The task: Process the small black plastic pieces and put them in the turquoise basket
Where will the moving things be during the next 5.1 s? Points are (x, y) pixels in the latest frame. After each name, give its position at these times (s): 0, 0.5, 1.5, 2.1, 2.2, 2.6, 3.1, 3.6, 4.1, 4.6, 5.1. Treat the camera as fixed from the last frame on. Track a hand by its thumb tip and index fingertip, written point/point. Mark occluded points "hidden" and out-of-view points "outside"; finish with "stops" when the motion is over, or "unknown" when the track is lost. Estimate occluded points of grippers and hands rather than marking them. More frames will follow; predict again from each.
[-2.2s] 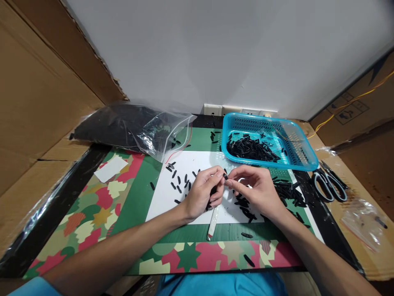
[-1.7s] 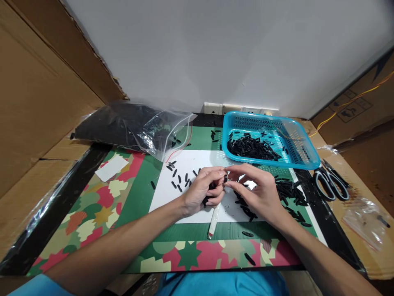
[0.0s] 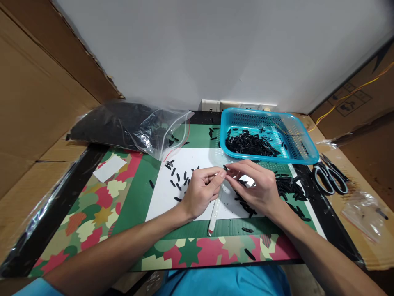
slim silver utility knife: (214, 215) (212, 215) (249, 172) (269, 188) (270, 190) (267, 192) (255, 200) (250, 202) (248, 209) (247, 208) (250, 199)
small black plastic piece: (225, 169) (213, 158) (218, 165) (223, 167) (223, 167) (222, 167) (221, 166) (222, 168) (223, 169) (224, 168) (223, 165)
left hand: (227, 170)/(222, 184) (215, 159)/(214, 174) (221, 165)/(214, 180) (225, 172)/(218, 183) (225, 171)/(218, 183) (224, 171)/(218, 183) (225, 171)/(218, 183) (226, 173)/(219, 186) (229, 174)/(221, 188) (227, 170)/(224, 183) (226, 167)/(219, 181)
right hand: (229, 176)/(224, 170) (222, 196)/(218, 197) (234, 180)/(244, 175) (236, 176)/(249, 184) (236, 177)/(250, 186) (235, 177)/(248, 189) (232, 179)/(231, 181) (232, 181)/(230, 187) (232, 179)/(228, 190) (234, 175)/(231, 185) (231, 178)/(229, 179)

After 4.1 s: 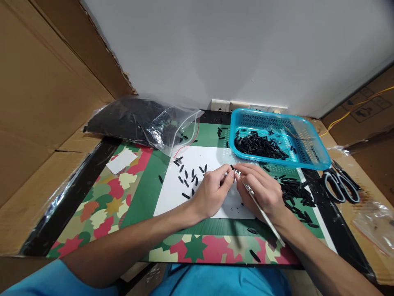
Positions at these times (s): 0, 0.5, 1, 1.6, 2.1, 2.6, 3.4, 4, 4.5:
slim silver utility knife: (259, 207) (257, 206) (260, 198) (260, 198) (274, 198) (247, 204) (228, 215) stops
left hand: (238, 172)/(229, 186) (237, 168)/(232, 181) (235, 166)/(227, 179) (234, 166)/(227, 180) (231, 164)/(230, 176) (227, 160)/(224, 176) (231, 162)/(223, 181) (231, 165)/(224, 185) (233, 167)/(225, 180)
right hand: (240, 178)/(237, 188) (243, 174)/(239, 183) (240, 176)/(238, 178) (241, 177)/(238, 178) (245, 173)/(245, 178) (234, 179)/(230, 186) (235, 172)/(230, 169) (237, 172)/(232, 178) (239, 172)/(235, 183)

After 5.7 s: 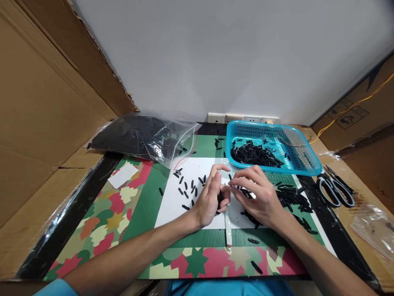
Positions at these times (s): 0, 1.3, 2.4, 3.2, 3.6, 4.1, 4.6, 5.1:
small black plastic piece: hidden hidden hidden hidden hidden hidden (227, 191) (231, 182)
left hand: (220, 171)/(230, 174) (234, 182)/(235, 193) (232, 180)/(229, 189) (231, 178)/(228, 194) (229, 177)/(229, 191) (219, 168)/(223, 181) (225, 172)/(226, 185) (231, 180)/(226, 191)
right hand: (235, 185)/(230, 185) (237, 182)/(238, 182) (237, 178)/(234, 178) (237, 179)/(238, 188) (245, 182)/(242, 186) (229, 201)/(223, 197) (235, 192)/(230, 193) (239, 183)/(234, 183)

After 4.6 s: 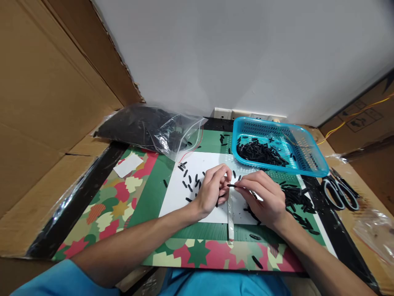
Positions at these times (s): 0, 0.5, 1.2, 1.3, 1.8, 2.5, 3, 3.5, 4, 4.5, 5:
small black plastic piece: (231, 186) (237, 177) (239, 176) (239, 176) (241, 177) (239, 176) (240, 176) (238, 173) (240, 174) (236, 175) (237, 175)
left hand: (231, 167)/(230, 180) (237, 175)/(230, 186) (239, 176)/(233, 185) (239, 176)/(233, 185) (241, 178)/(235, 186) (240, 177)/(234, 186) (239, 175)/(233, 186) (238, 173)/(231, 185) (239, 175)/(234, 183) (234, 172)/(232, 183) (236, 172)/(235, 182)
right hand: (239, 187)/(235, 188) (244, 178)/(240, 178) (243, 176)/(240, 179) (243, 176)/(240, 179) (243, 176)/(241, 179) (242, 176)/(239, 178) (243, 177)/(243, 181) (242, 175)/(240, 178) (241, 180)/(238, 173) (240, 179)/(237, 175) (240, 177)/(235, 175)

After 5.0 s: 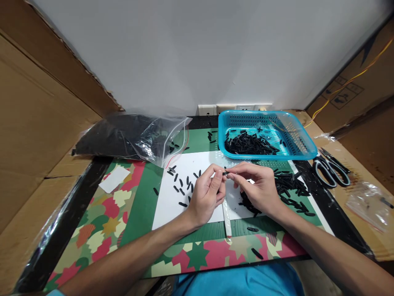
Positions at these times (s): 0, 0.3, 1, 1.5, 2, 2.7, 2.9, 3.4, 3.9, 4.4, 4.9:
slim silver utility knife: (227, 218) (227, 218) (227, 229) (258, 159) (280, 164) (270, 167) (271, 188) (258, 203) (253, 206) (262, 192) (260, 192)
small black plastic piece: (225, 173) (218, 168) (215, 165) (218, 167) (228, 174) (228, 174) (224, 171) stops
left hand: (223, 171)/(225, 181) (216, 166)/(215, 178) (213, 164)/(213, 176) (215, 166)/(215, 177) (226, 173)/(224, 184) (226, 174)/(224, 183) (222, 172)/(221, 180) (224, 173)/(222, 181) (225, 172)/(222, 181) (221, 169)/(221, 178) (220, 169)/(220, 178)
right hand: (228, 175)/(224, 174) (226, 182)/(221, 181) (228, 228)/(228, 222) (251, 169)/(255, 169) (259, 163)/(268, 166) (246, 169)/(248, 173) (236, 176)/(237, 180) (236, 180)/(233, 186) (235, 177)/(233, 186) (233, 178)/(235, 178) (232, 179)/(234, 180)

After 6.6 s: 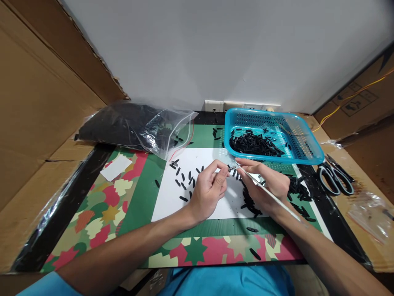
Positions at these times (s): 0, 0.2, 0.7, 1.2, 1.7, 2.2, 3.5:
slim silver utility knife: (266, 192) (267, 193) (264, 198) (265, 196) (269, 192) (269, 193) (247, 204)
right hand: (239, 172)/(241, 176) (240, 173)/(242, 175) (239, 176)/(240, 177) (237, 178)/(238, 180) (237, 177)/(239, 178) (237, 179)/(239, 179) (233, 175)/(229, 181)

